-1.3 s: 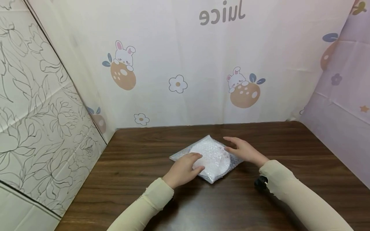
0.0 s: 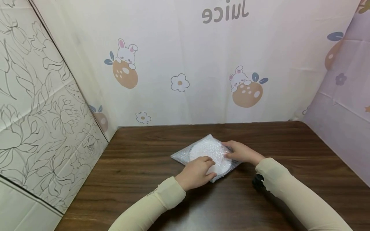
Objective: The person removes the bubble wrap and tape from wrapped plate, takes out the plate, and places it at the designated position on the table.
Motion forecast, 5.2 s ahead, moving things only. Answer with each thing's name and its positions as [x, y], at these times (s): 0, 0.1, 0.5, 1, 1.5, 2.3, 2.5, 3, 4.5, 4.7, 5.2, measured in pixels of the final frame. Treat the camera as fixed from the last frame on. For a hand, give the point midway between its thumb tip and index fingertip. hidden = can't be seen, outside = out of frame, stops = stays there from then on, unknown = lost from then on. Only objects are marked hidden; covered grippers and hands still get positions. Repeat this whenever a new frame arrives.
left hand: [221, 170] [223, 172] [225, 179] [224, 178] [225, 178] [225, 178] [225, 177] [225, 176] [225, 173] [224, 172] [223, 167]

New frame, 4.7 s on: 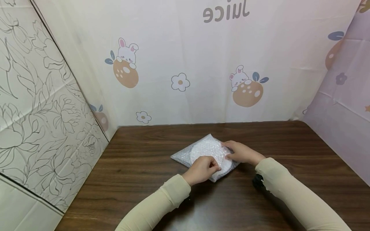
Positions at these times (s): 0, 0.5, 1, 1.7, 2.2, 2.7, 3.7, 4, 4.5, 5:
bubble wrap sheet: [208, 155] [209, 154] [209, 155] [206, 155] [203, 152] stops
clear tape strip: [219, 169] [218, 164] [215, 155] [199, 132] [189, 124] [182, 119] hidden hidden hidden hidden
left hand: [224, 171] [224, 167] [220, 158] [203, 135] [193, 125] [185, 122] [180, 125] [186, 130] [190, 137] [191, 139]

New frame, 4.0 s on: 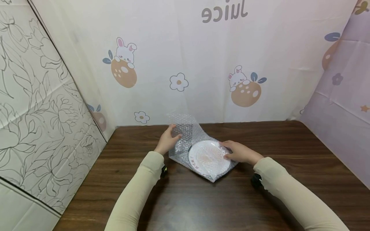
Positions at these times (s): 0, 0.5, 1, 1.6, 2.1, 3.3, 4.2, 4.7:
left hand: [184, 130] [188, 137] [189, 139] [190, 134] [197, 147] [201, 158] stops

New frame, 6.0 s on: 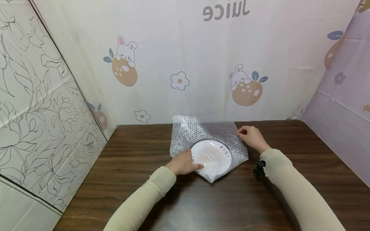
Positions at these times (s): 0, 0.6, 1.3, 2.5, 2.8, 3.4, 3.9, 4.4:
right hand: [244, 135] [245, 140] [245, 136] [226, 143] [225, 143] stops

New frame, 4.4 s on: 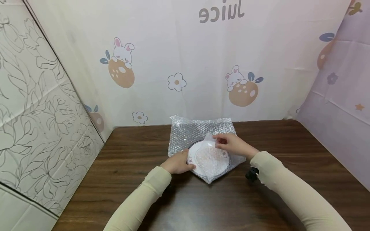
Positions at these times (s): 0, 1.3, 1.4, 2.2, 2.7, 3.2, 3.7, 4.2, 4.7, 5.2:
bubble wrap sheet: [205, 148] [206, 147] [206, 147] [208, 150] [209, 151] [210, 154] stops
right hand: [220, 143] [241, 147] [244, 148] [251, 161] [249, 174] [247, 180] [246, 183] [246, 182] [245, 166] [242, 146]

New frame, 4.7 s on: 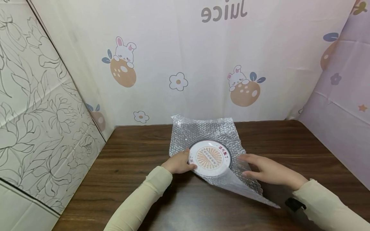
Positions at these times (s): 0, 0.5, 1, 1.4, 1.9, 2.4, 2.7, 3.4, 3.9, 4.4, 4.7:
right hand: [246, 167] [244, 147] [238, 148] [236, 150] stops

